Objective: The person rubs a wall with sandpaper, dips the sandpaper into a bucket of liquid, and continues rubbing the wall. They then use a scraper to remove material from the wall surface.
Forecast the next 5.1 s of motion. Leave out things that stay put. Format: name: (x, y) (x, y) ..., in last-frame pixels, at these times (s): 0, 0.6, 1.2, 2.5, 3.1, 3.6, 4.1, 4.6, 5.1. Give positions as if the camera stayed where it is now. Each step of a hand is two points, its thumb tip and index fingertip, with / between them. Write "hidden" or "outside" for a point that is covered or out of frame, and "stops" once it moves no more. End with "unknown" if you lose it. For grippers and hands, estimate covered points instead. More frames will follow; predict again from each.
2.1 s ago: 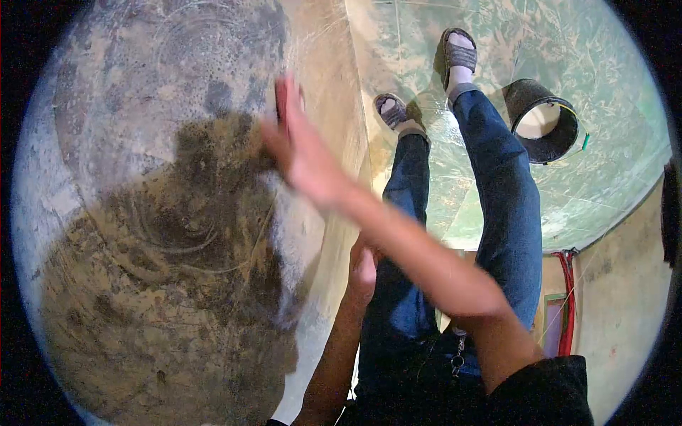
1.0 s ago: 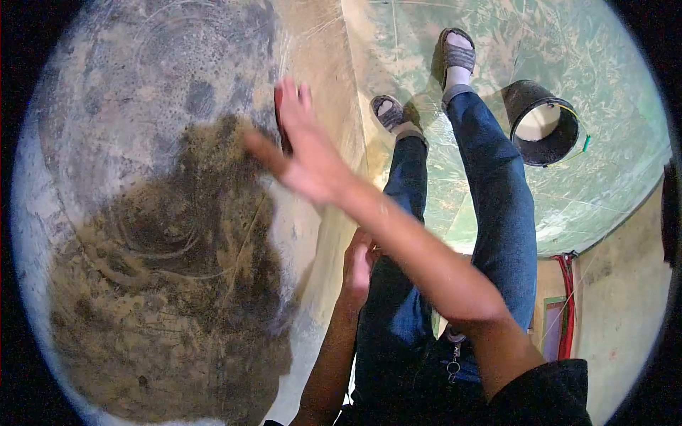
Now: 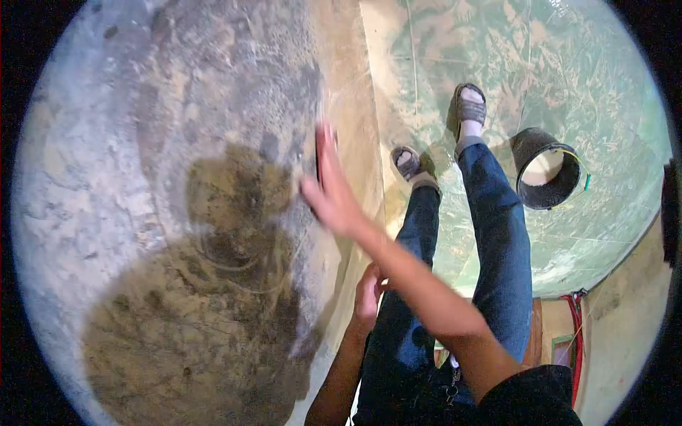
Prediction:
red sanding block wrapped in sandpaper: (321, 158) (317, 147) (311, 65) (319, 117) (320, 140) (316, 208) (313, 230) (289, 175) (292, 108)
left hand: (372, 271)/(387, 261) (370, 249)/(382, 241) (374, 260)/(382, 253) (374, 279)/(376, 268) (374, 282)/(375, 270) (373, 289)/(374, 276) (372, 291)/(375, 277) (372, 298)/(374, 283) (381, 286)/(386, 275)
right hand: (299, 181)/(325, 129) (308, 172)/(313, 115) (295, 84)/(315, 42) (299, 123)/(321, 77) (300, 159)/(318, 106) (300, 234)/(318, 173) (293, 256)/(310, 192) (266, 222)/(292, 143) (256, 129)/(298, 59)

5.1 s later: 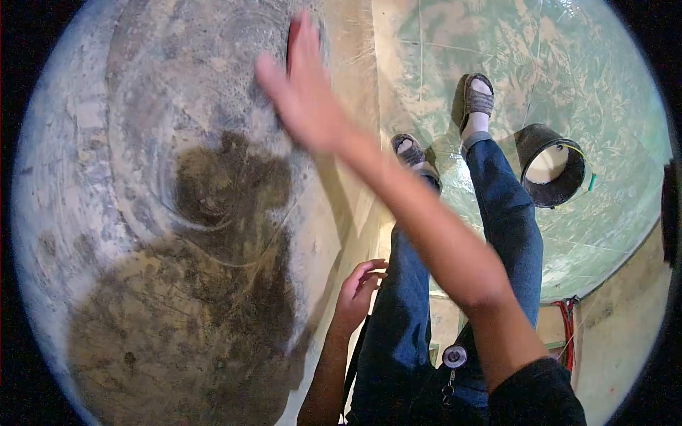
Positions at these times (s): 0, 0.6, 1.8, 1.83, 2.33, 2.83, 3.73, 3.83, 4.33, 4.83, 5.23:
red sanding block wrapped in sandpaper: (293, 55) (272, 110) (331, 103) (329, 109) (315, 146) (306, 150) (322, 126) (339, 84) (335, 54) (322, 88) (328, 74)
left hand: (378, 275)/(384, 263) (373, 278)/(379, 263) (370, 284)/(377, 270) (371, 283)/(377, 269) (365, 277)/(370, 265) (368, 268)/(373, 254) (359, 258)/(357, 246) (370, 252)/(376, 237) (375, 249)/(379, 234) (376, 249)/(381, 236) (368, 251)/(376, 240)
right hand: (250, 70)/(305, 9) (227, 153)/(286, 68) (301, 114)/(338, 89) (297, 129)/(335, 100) (296, 141)/(325, 120) (278, 139)/(321, 117) (297, 134)/(335, 101) (308, 93)/(343, 77) (307, 79)/(341, 50) (296, 105)/(333, 66) (300, 97)/(337, 61)

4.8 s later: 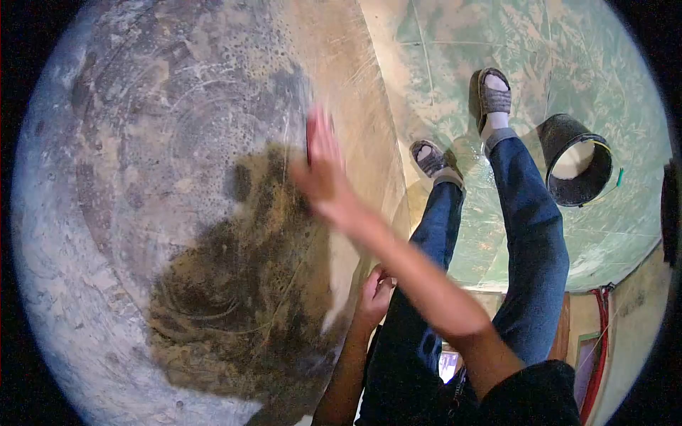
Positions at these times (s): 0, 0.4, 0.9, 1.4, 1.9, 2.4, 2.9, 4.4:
red sanding block wrapped in sandpaper: (311, 138) (316, 119) (322, 193) (324, 209) (312, 137) (323, 109) (326, 147) (313, 160)
right hand: (286, 165)/(319, 110) (291, 151)/(324, 100) (295, 208)/(327, 152) (300, 228)/(328, 170) (286, 180)/(319, 121) (296, 154)/(327, 106) (305, 180)/(330, 129) (285, 196)/(321, 136)

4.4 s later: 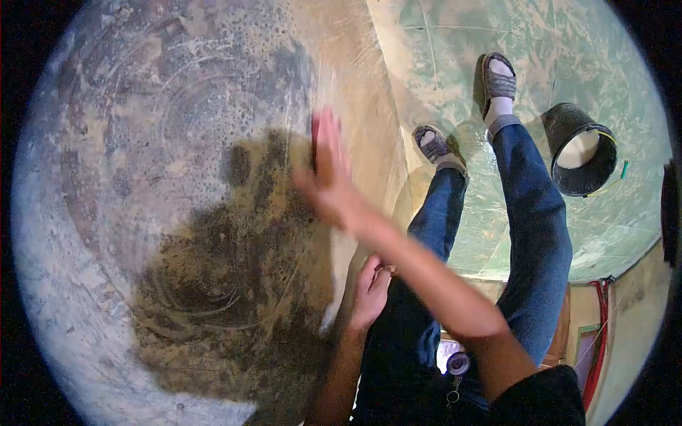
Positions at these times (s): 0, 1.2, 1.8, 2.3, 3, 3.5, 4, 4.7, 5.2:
red sanding block wrapped in sandpaper: (315, 142) (322, 165) (310, 20) hidden hidden hidden hidden hidden hidden
left hand: (391, 267)/(396, 254) (386, 258)/(382, 234) (397, 256)/(395, 233) (401, 375)/(410, 360) outside (463, 419)/(460, 415) (506, 415)/(504, 411) (549, 417)/(547, 414) unknown
right hand: (286, 180)/(324, 117) (294, 192)/(327, 132) (280, 20)/(314, 6) unknown

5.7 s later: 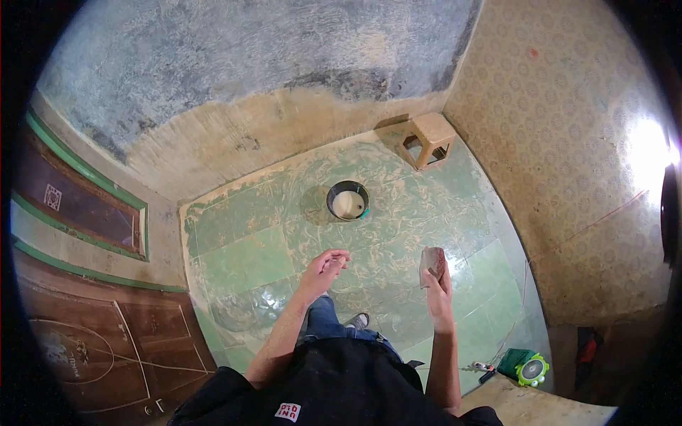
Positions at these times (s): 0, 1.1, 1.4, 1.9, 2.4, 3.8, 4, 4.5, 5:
red sanding block wrapped in sandpaper: (432, 266) (368, 179) (353, 164) (360, 115) (348, 96) (344, 159) (346, 190) (354, 213) (354, 217)
left hand: (343, 260)/(347, 254) (304, 186)/(313, 188) (320, 165)/(331, 169) (350, 120)/(354, 120) (342, 102)/(341, 103) (341, 150)/(343, 159) (343, 182)/(344, 191) (345, 200)/(345, 205) (348, 214)/(347, 215)
right hand: (427, 273)/(435, 252) (358, 174)/(370, 161) (345, 159)/(354, 146) (359, 115)/(359, 109) (346, 95)/(342, 91) (344, 149)/(341, 155) (344, 182)/(345, 189) (353, 209)/(357, 212) (353, 210)/(355, 211)

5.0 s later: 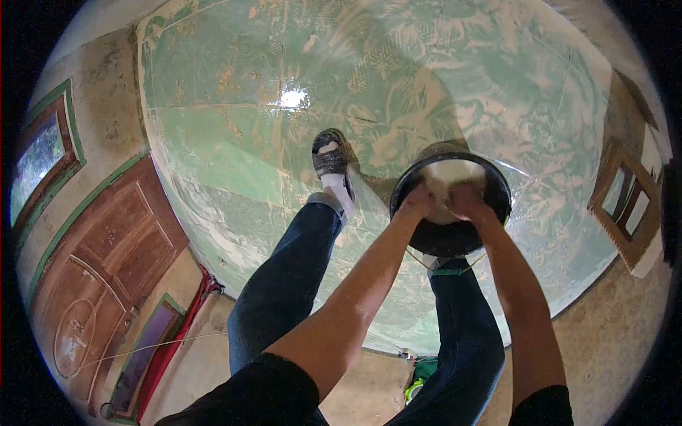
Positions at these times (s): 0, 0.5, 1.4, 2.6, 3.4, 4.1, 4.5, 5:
red sanding block wrapped in sandpaper: (440, 201) (438, 192) (431, 203) (475, 246) hidden hidden hidden hidden
metal scraper with black handle: hidden hidden (448, 199) (521, 295) hidden hidden hidden hidden
left hand: (434, 193)/(433, 183) (433, 204)/(431, 189) (437, 196)/(430, 182) (429, 246)/(417, 206) (160, 303)/(169, 295) unknown
right hand: (449, 201)/(453, 193) (450, 183)/(462, 178) (444, 189)/(435, 189) (507, 295)/(503, 296) unknown

